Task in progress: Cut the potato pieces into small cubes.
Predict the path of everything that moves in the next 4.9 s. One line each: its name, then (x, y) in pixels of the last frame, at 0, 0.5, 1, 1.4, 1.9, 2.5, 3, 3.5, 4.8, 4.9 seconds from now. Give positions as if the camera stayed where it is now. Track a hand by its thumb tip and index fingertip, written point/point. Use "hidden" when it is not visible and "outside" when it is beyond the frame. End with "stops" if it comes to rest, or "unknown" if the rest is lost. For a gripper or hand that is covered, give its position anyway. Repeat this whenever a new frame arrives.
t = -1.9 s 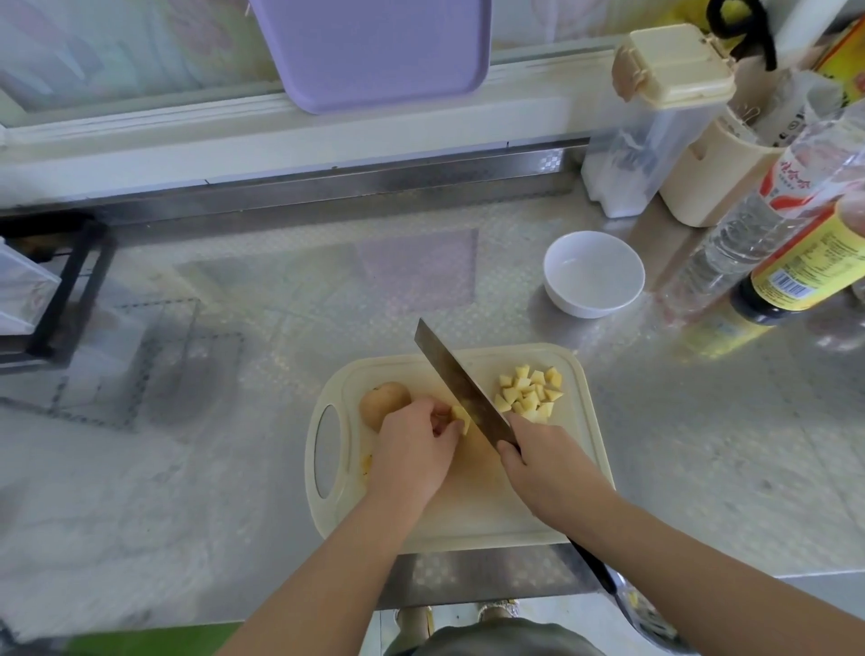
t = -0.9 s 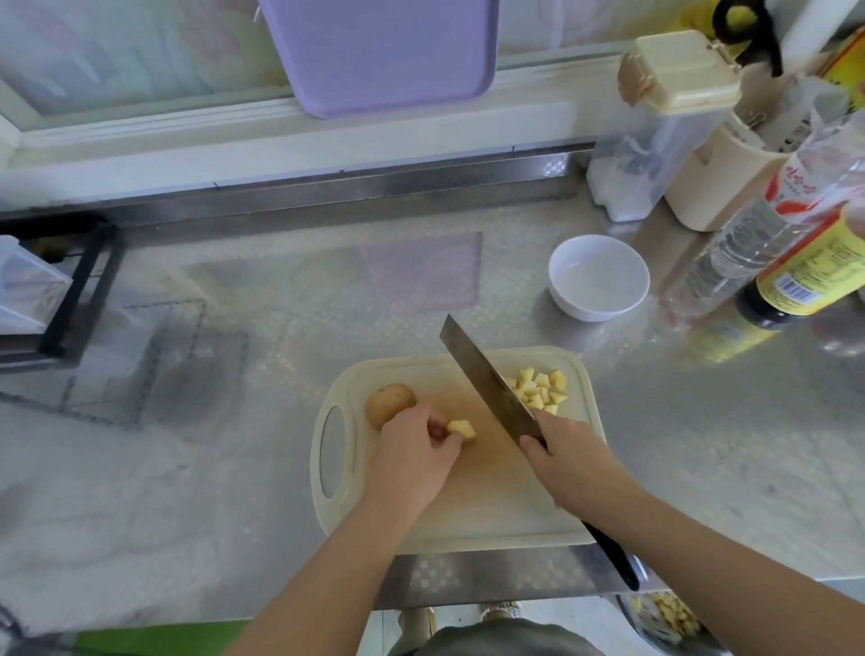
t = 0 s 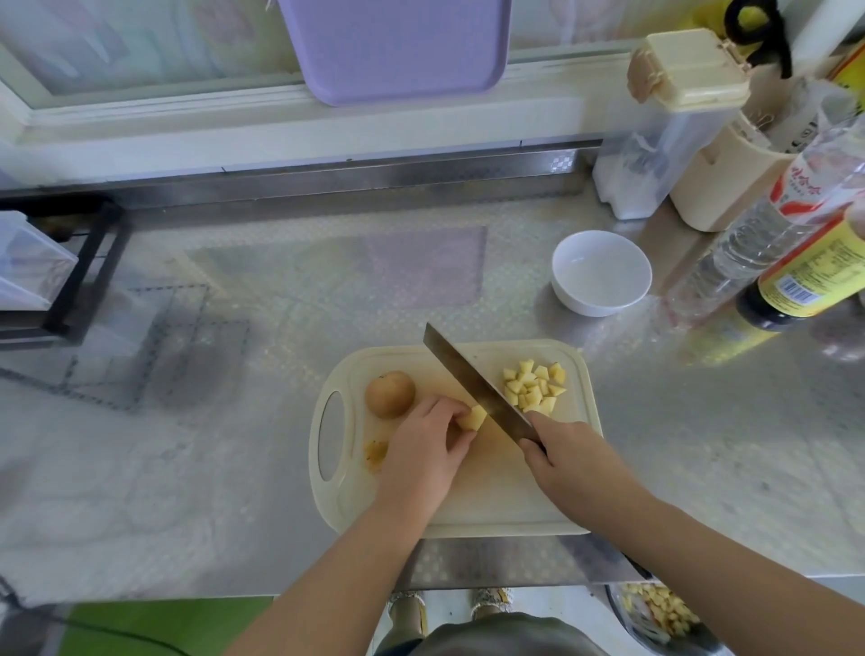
kitchen knife with black handle: (516, 426) (514, 424) (511, 420) (551, 403) (544, 420) (515, 427) (521, 423) (522, 426) (504, 436) (497, 435)
left hand: (474, 432)/(470, 419) (477, 429)/(474, 415) (482, 440)/(473, 408) (517, 384)/(514, 381) (524, 373)/(530, 381) (470, 434)/(468, 411) (478, 426)/(472, 412) (475, 422)/(469, 409) (474, 428)/(469, 423) (474, 430)/(469, 427)
right hand: (521, 438)/(523, 452) (521, 432)/(518, 440) (515, 428)/(515, 438) (562, 412)/(552, 393) (574, 430)/(560, 420) (521, 437)/(521, 454) (527, 437)/(528, 454) (527, 440)/(523, 453) (513, 445)/(510, 453) (509, 449)/(505, 448)

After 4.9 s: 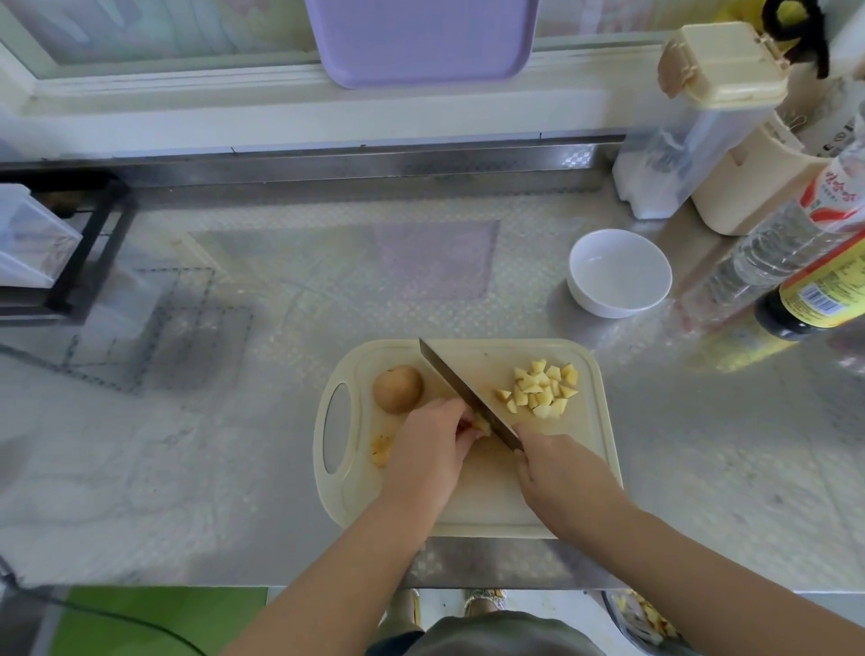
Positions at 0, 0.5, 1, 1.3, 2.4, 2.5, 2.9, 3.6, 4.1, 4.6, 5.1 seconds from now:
kitchen knife with black handle: (506, 434) (527, 422) (526, 439) (523, 446) (523, 435) (527, 430) (514, 445) (496, 447) (504, 430) (568, 406) (570, 416)
yellow potato chunk: (480, 427) (479, 428) (481, 433) (482, 431) (476, 435) (472, 433) (472, 432) (468, 438) (474, 433) (506, 398) hidden
left hand: (482, 428)/(477, 425) (482, 436)/(483, 414) (479, 449)/(475, 442) (476, 443)/(477, 435) (474, 444)/(464, 443) (472, 443)/(460, 442) (469, 444)/(463, 441) (465, 450)/(463, 444) (471, 445)/(468, 442) (504, 406)/(499, 396) (516, 385)/(522, 382)
right hand: (517, 449)/(512, 448) (532, 434)/(534, 450) (531, 452)/(533, 469) (532, 460)/(529, 473) (532, 448)/(528, 457) (536, 446)/(535, 461) (520, 458)/(520, 475) (505, 459)/(502, 463) (511, 444)/(509, 451) (565, 420)/(564, 423) (592, 422)/(576, 401)

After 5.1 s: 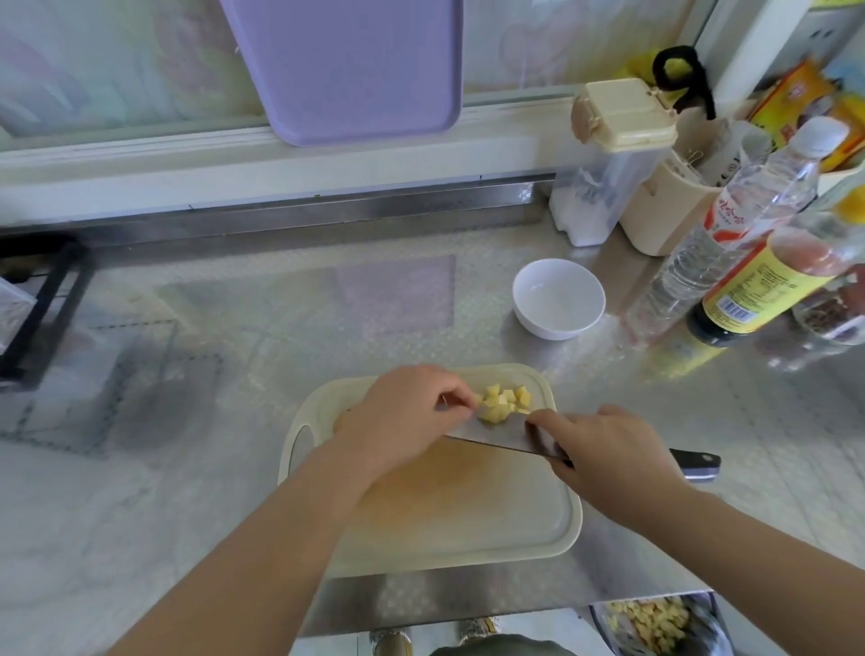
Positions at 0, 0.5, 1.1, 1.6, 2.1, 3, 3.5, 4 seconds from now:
kitchen knife with black handle: (524, 437) (524, 445) (467, 439) (475, 447) (479, 447) (486, 446) (479, 452) (467, 442)
potato wedge with skin: (345, 488) (345, 488) (345, 488) (383, 452) (411, 471) (437, 437) stops
left hand: (469, 412)/(475, 409) (492, 407)/(499, 403) (350, 432)/(357, 426) (388, 463)/(387, 444) (421, 487)/(417, 449) (448, 438)/(428, 412) (447, 438)/(430, 425) (450, 443)/(434, 429)
right hand: (544, 441)/(529, 423) (550, 443)/(530, 430) (471, 456)/(474, 469) (477, 465)/(474, 470) (476, 462)/(474, 462) (491, 457)/(482, 451) (486, 463)/(477, 457) (474, 451)/(474, 456)

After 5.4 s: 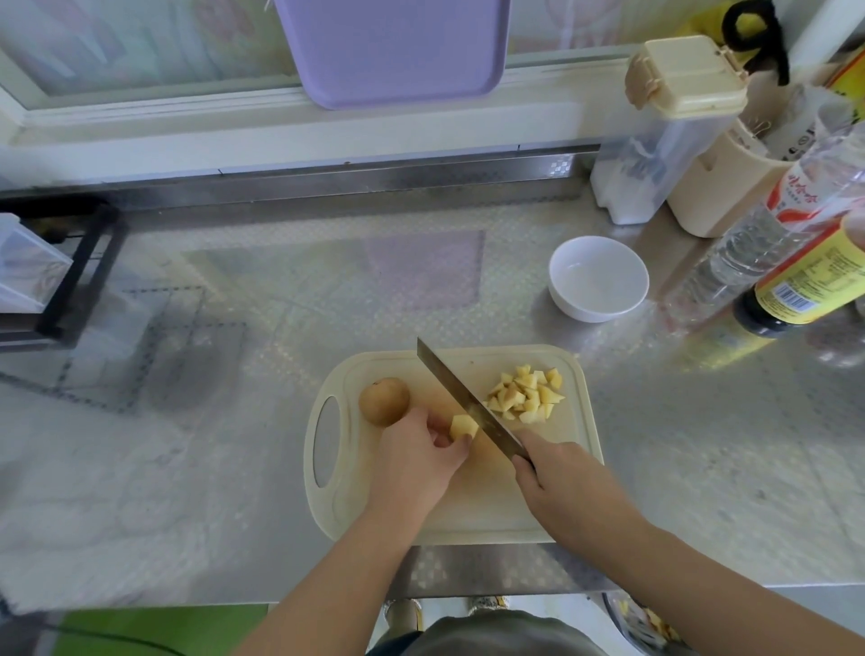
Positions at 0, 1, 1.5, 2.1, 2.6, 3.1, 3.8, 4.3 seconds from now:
kitchen knife with black handle: (507, 441) (496, 429) (511, 435) (501, 435) (486, 429) (518, 428) (514, 432) (502, 445)
left hand: (469, 435)/(450, 433) (467, 440)/(457, 441) (470, 431)/(463, 419) (469, 433)/(462, 430) (469, 441)/(459, 437) (472, 444)/(473, 414) (467, 443)/(464, 418) (464, 444)/(453, 434)
right hand: (512, 454)/(509, 464) (504, 443)/(494, 442) (518, 445)/(514, 449) (509, 444)/(504, 449) (501, 442)/(488, 437) (524, 442)/(511, 422) (516, 448)/(505, 437) (507, 459)/(502, 470)

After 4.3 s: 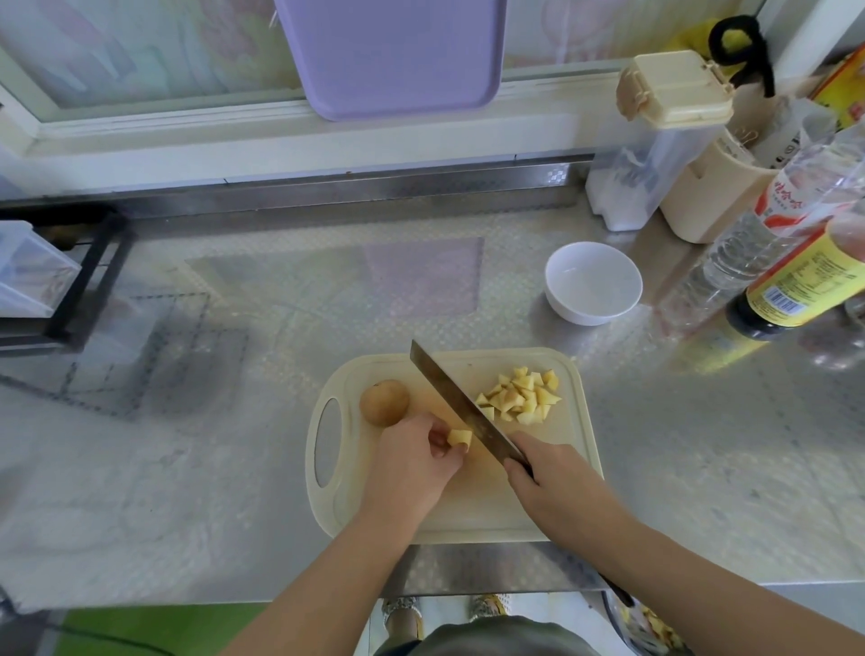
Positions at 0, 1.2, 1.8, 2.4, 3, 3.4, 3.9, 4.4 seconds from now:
kitchen knife with black handle: (500, 445) (488, 436) (534, 432) (518, 425) (499, 442) (506, 437) (503, 445) (498, 450)
left hand: (463, 445)/(452, 436) (463, 450)/(457, 447) (499, 408)/(521, 412) (429, 349)/(451, 336) (467, 449)/(454, 437) (448, 454)/(450, 437) (463, 447)/(454, 436) (463, 446)/(454, 435)
right hand: (505, 459)/(500, 470) (497, 448)/(487, 450) (538, 442)/(537, 422) (522, 444)/(522, 449) (505, 457)/(502, 458) (509, 456)/(508, 452) (509, 460)/(509, 474) (502, 459)/(502, 475)

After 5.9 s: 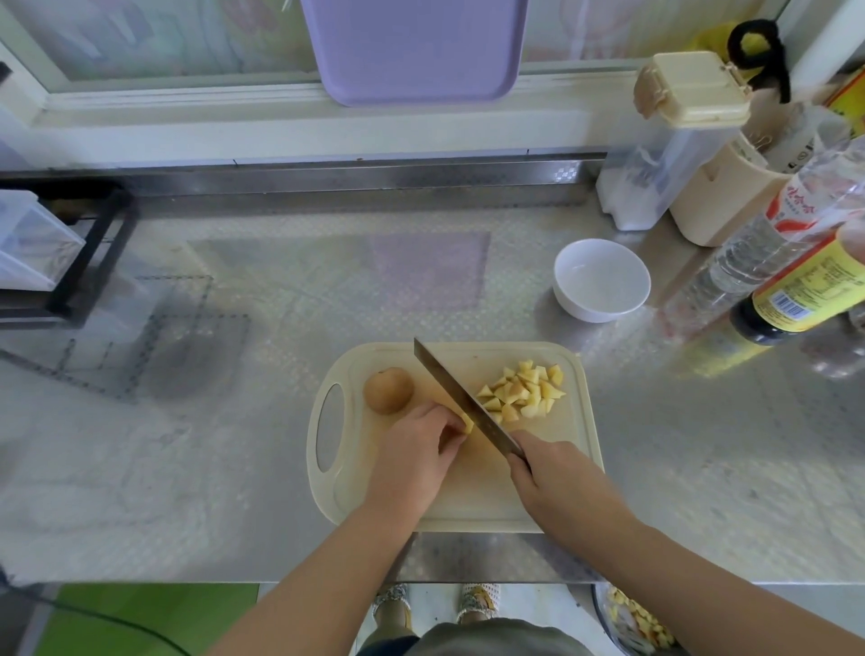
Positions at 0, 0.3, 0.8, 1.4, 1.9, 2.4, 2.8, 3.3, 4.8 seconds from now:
kitchen knife with black handle: (501, 440) (499, 437) (509, 430) (516, 435) (507, 438) (498, 438) (492, 435) (495, 426) (481, 436)
left hand: (466, 439)/(465, 433) (464, 438)/(465, 434) (456, 435)/(461, 429) (462, 417)/(460, 413) (461, 419)/(457, 415) (464, 422)/(457, 415) (464, 422)/(462, 419) (465, 421)/(463, 419) (457, 420)/(453, 425)
right hand: (506, 452)/(503, 466) (504, 449)/(500, 459) (515, 442)/(514, 455) (520, 446)/(517, 465) (509, 451)/(509, 473) (500, 447)/(496, 466) (497, 445)/(494, 462) (499, 437)/(493, 440) (485, 447)/(482, 445)

